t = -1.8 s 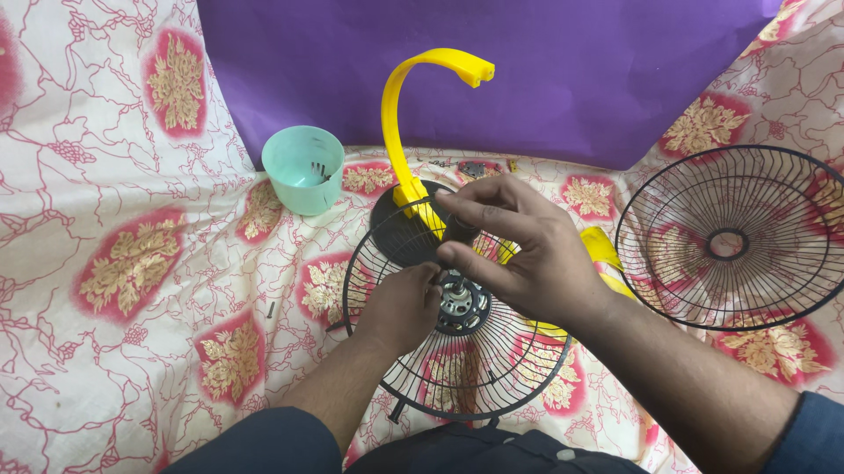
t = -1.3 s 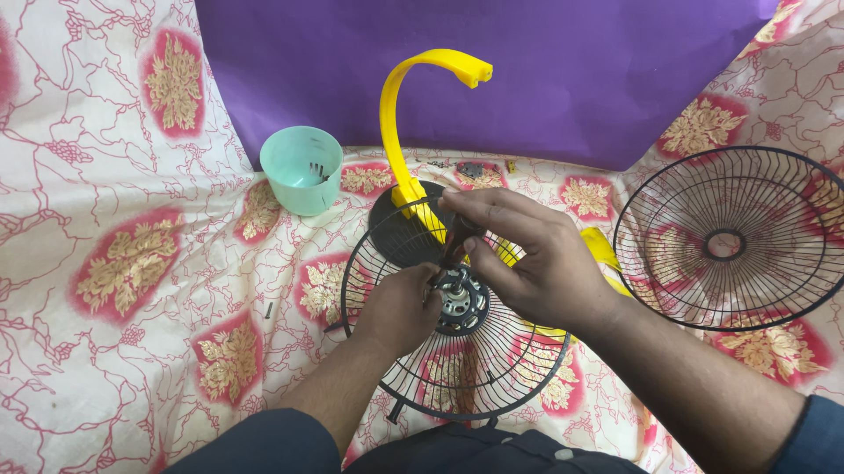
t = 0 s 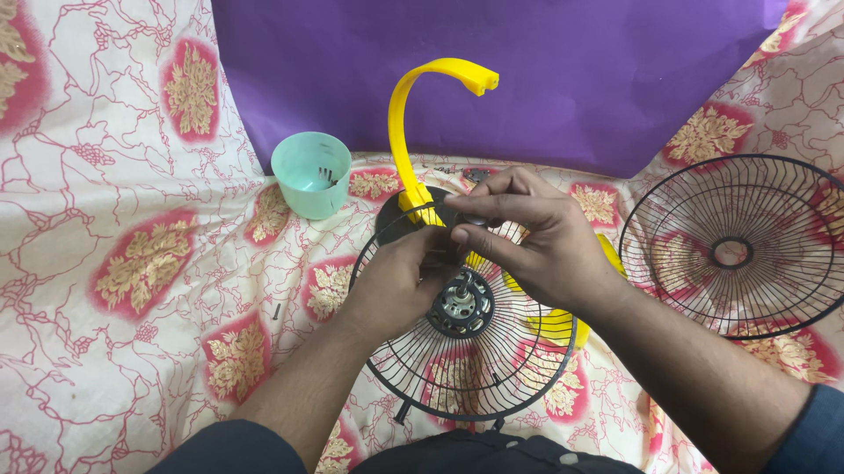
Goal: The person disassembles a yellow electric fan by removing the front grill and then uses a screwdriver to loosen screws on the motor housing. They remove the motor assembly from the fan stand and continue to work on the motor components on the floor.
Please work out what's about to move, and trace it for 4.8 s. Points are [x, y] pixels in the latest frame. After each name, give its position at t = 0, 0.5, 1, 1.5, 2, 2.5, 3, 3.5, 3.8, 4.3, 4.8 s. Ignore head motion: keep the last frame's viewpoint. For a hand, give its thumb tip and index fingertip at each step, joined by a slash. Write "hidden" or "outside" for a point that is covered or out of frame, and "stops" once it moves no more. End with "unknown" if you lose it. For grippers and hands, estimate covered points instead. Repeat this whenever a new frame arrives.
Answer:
red and black handled screwdriver: [456, 242] [449, 246] [455, 230] [458, 228] [456, 230] [460, 233] [459, 234] [464, 225] [468, 229] [473, 228] [478, 224]
left hand: [449, 273]/[460, 241] [428, 283]/[438, 236] [469, 260]/[455, 218] [463, 260]/[464, 222] [473, 269]/[453, 223] [473, 263]/[457, 223] [479, 264]/[462, 230] [461, 252]/[468, 213] [476, 261]/[458, 229] [484, 249]/[468, 210] [491, 238]/[477, 208]
right hand: [462, 244]/[449, 204] [477, 243]/[445, 222] [465, 238]/[455, 186] [468, 233]/[456, 170] [466, 228]/[458, 181] [462, 222]/[460, 199] [469, 215]/[468, 185] [484, 212]/[474, 174] [482, 201]/[491, 144] [482, 213]/[498, 198] [497, 213]/[506, 176]

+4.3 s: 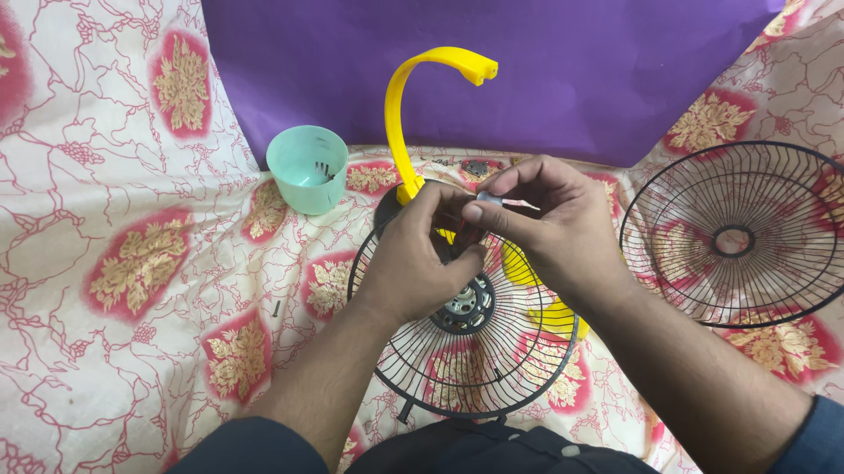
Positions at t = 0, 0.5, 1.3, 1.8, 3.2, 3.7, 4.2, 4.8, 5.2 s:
red and black handled screwdriver: [472, 226] [477, 223] [478, 221] [490, 218] [479, 221] [473, 221] [476, 231] [474, 234] [474, 223]
left hand: [483, 247]/[467, 208] [491, 237]/[476, 206] [495, 237]/[473, 185] [495, 233]/[487, 164] [483, 250]/[480, 172] [488, 241]/[469, 184] [503, 252]/[490, 190] [504, 250]/[482, 205] [489, 247]/[479, 195]
right hand: [482, 212]/[498, 196] [496, 212]/[505, 174] [486, 223]/[502, 175] [504, 216]/[496, 184] [490, 218]/[492, 187] [484, 219]/[484, 188] [480, 216]/[479, 191] [479, 217]/[486, 201] [481, 217]/[481, 180]

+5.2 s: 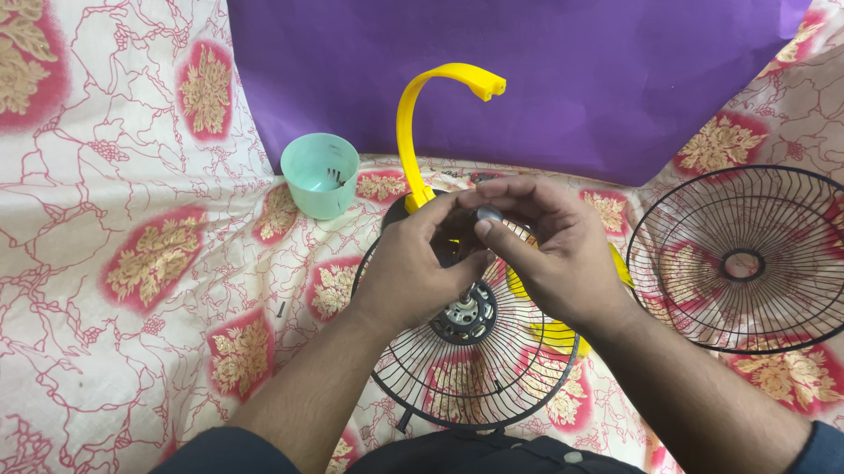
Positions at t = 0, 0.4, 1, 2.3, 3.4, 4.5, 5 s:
left hand: [491, 258]/[482, 207] [494, 253]/[482, 189] [501, 255]/[487, 202] [480, 254]/[467, 177] [480, 258]/[461, 226] [490, 273]/[474, 177] [487, 252]/[471, 206]
right hand: [483, 229]/[484, 192] [486, 230]/[486, 193] [480, 231]/[490, 189] [487, 226]/[480, 169] [482, 222]/[487, 190] [476, 236]/[471, 206] [455, 247]/[453, 210]

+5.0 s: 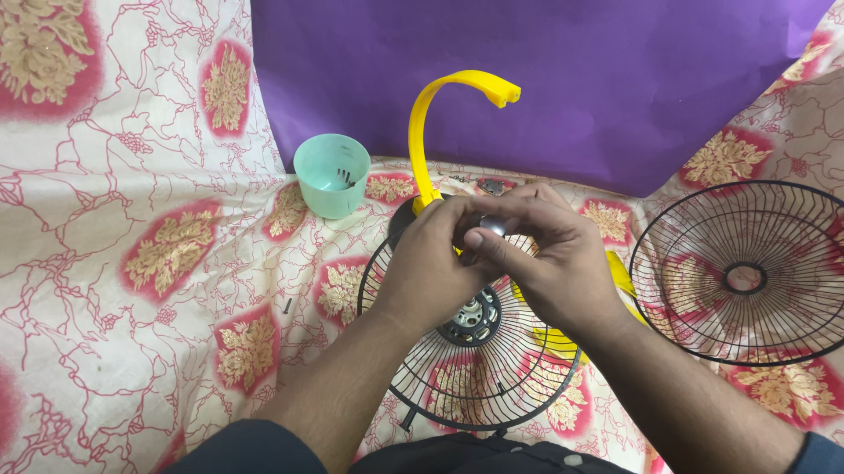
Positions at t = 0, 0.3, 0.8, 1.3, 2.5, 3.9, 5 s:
red and black handled screwdriver: [481, 240] [486, 230] [484, 230] [490, 232] [486, 231] [561, 226] [514, 226]
left hand: [506, 253]/[491, 207] [497, 251]/[492, 219] [495, 255]/[482, 190] [488, 253]/[492, 218] [490, 261]/[483, 228] [459, 295]/[461, 278] [306, 265]/[304, 260]
right hand: [474, 246]/[473, 210] [499, 228]/[488, 197] [497, 228]/[497, 182] [503, 224]/[490, 193] [490, 235]/[490, 189] [618, 194]/[623, 209] [556, 231]/[550, 238]

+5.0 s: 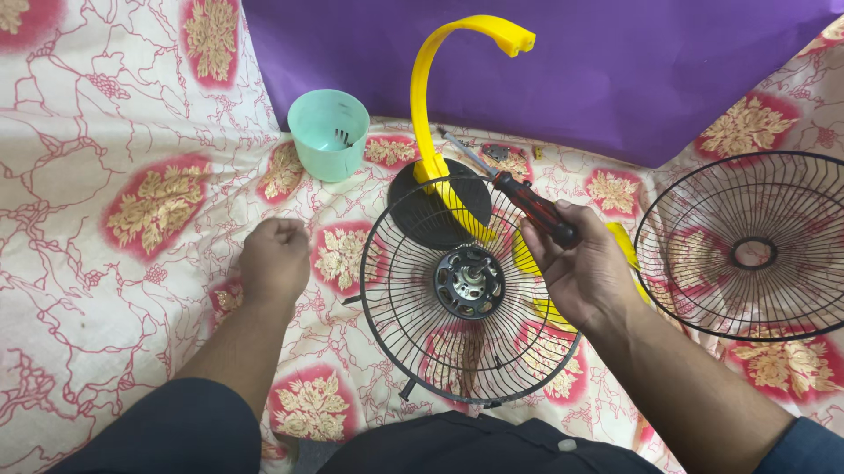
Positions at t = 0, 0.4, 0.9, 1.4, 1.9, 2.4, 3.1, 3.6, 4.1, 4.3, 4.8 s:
red and black handled screwdriver: [521, 198] [509, 205] [504, 205] [506, 205] [506, 205] [506, 211] [501, 212] [501, 211] [498, 211] stops
left hand: [300, 232]/[298, 227] [278, 274]/[271, 274] [267, 266]/[251, 264] [277, 270]/[259, 268] [263, 267]/[257, 247] [255, 275]/[252, 266] [263, 276]/[265, 271] [254, 283]/[248, 266] [262, 282]/[254, 277] [268, 267]/[259, 266] [276, 268]/[243, 245]
right hand: [565, 205]/[558, 212] [523, 230]/[516, 202] [520, 232]/[511, 205] [523, 231]/[514, 206] [523, 229]/[513, 206] [520, 239]/[513, 214] [518, 237]/[512, 211] [517, 238]/[510, 212] [515, 236]/[506, 211] stops

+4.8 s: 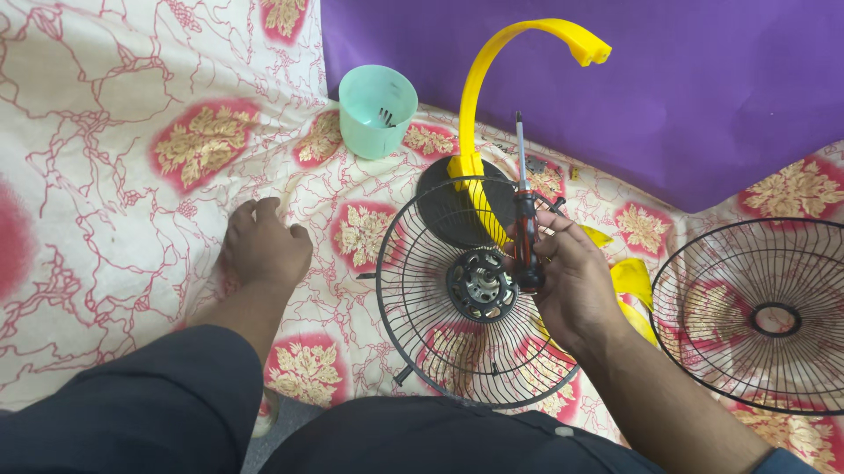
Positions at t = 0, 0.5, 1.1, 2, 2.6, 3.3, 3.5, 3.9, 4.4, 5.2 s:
red and black handled screwdriver: [525, 217] [536, 221] [598, 243] [678, 294] [670, 322] [605, 282] [542, 286] [527, 288] [567, 280] [530, 271]
black wire rear fan grill with slotted hub: [481, 286] [481, 286] [481, 286] [581, 259] [644, 244] [644, 257] stops
silver metal fan motor: [481, 284] [481, 284] [481, 284] [481, 284] [509, 278] [502, 274] [503, 285] [487, 280] [525, 282] [489, 274]
left hand: [299, 230]/[272, 202] [323, 254]/[282, 209] [420, 242]/[392, 199] [478, 190]/[481, 208] [501, 276]/[488, 242] [512, 298]/[457, 249] [515, 282]/[447, 261] [497, 269]/[415, 258] [531, 264]/[482, 250] [488, 294]/[449, 241]
right hand: [541, 244]/[533, 217] [536, 242]/[528, 233] [566, 266]/[577, 263] [773, 305]/[659, 296] [688, 283]/[679, 295] [584, 298]/[586, 304] [535, 281]/[516, 300] [515, 282]/[498, 282] [548, 280]/[542, 280] [518, 280]/[511, 270]

